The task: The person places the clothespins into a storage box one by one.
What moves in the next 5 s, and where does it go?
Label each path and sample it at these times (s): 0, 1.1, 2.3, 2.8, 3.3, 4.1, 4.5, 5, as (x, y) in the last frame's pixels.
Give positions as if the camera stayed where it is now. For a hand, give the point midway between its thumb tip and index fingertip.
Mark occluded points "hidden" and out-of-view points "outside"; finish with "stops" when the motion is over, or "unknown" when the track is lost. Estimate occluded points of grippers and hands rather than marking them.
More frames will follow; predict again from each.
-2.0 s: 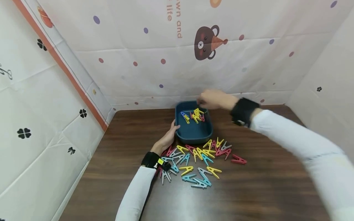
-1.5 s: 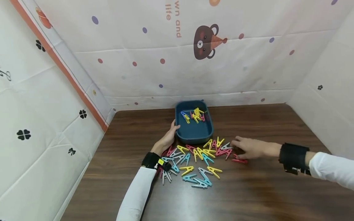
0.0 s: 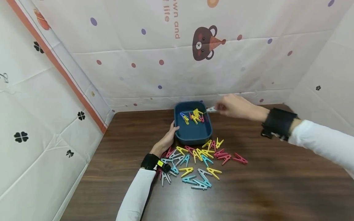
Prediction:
grey clothespin: (211, 110) (191, 111) stops
red clothespin: (240, 159) (240, 159) (240, 159) (239, 160) (220, 110) (190, 114) stops
right hand: (220, 113) (194, 109) (237, 158) (243, 164) (221, 113) (191, 108) (191, 112) (196, 115)

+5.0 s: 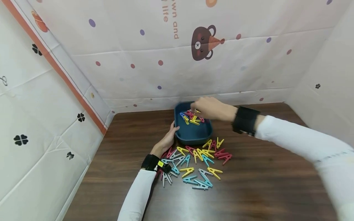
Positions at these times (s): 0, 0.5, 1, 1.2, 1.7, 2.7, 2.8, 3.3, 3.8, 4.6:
red clothespin: (227, 158) (227, 158) (227, 160) (227, 160) (224, 139) (191, 113) stops
right hand: (196, 115) (233, 151) (230, 164) (230, 164) (225, 142) (191, 110) (192, 111) (195, 111) (232, 157) (224, 169)

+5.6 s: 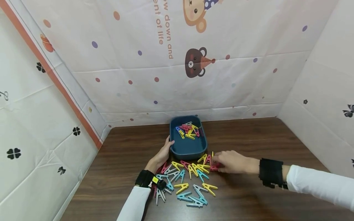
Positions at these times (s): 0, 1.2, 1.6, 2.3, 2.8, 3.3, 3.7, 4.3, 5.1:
red clothespin: (215, 167) (183, 123) (182, 125) (184, 126) (184, 126) (184, 126) (184, 126) (184, 126) hidden
yellow clothespin: (204, 168) (204, 168) (204, 168) (204, 168) (204, 168) (204, 170) (203, 152) (181, 111) (185, 122)
right hand: (217, 169) (183, 128) (183, 128) (199, 145) (211, 181) (212, 176) (210, 155) (184, 114) (189, 123)

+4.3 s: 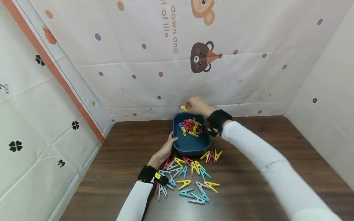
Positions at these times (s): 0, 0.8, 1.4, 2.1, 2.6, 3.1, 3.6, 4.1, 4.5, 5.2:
yellow clothespin: (184, 108) (188, 120) (190, 122) (190, 122) (190, 122) (190, 122) hidden hidden hidden hidden
grey clothespin: (201, 186) (201, 186) (201, 186) (197, 186) (201, 188) (191, 117) (192, 115) (191, 118) (193, 120) (193, 120)
right hand: (188, 111) (193, 121) (197, 133) (202, 194) (203, 193) (190, 117) (192, 113) (192, 120) (198, 115) (218, 158)

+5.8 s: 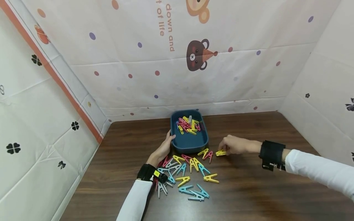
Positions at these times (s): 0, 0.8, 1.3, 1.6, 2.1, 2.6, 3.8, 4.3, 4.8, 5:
yellow clothespin: (221, 153) (183, 104) (183, 119) (185, 121) (185, 121) (185, 121) (185, 121) (185, 121) (185, 121) hidden
red clothespin: (209, 156) (209, 156) (209, 156) (209, 156) (209, 156) (209, 158) (216, 160) (187, 111) (190, 120) (191, 123)
right hand: (224, 153) (187, 105) (185, 118) (181, 107) (198, 148) (212, 164) (216, 165) (191, 117) (190, 122) (189, 117)

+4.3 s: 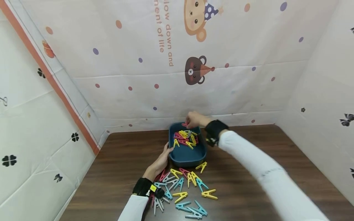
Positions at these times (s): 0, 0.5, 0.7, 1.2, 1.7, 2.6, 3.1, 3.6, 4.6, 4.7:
red clothespin: (185, 124) (188, 133) (188, 136) (188, 136) (188, 136) hidden hidden hidden hidden hidden
yellow clothespin: (209, 194) (209, 194) (209, 194) (209, 195) (209, 174) (182, 132) stops
light blue clothespin: (201, 209) (201, 209) (201, 209) (201, 209) (201, 209) (201, 209) (201, 209) (201, 209) (184, 152) (180, 125)
right hand: (189, 129) (188, 134) (187, 129) (210, 199) (212, 179) (185, 132) (187, 127) (202, 198) (188, 153) (184, 131)

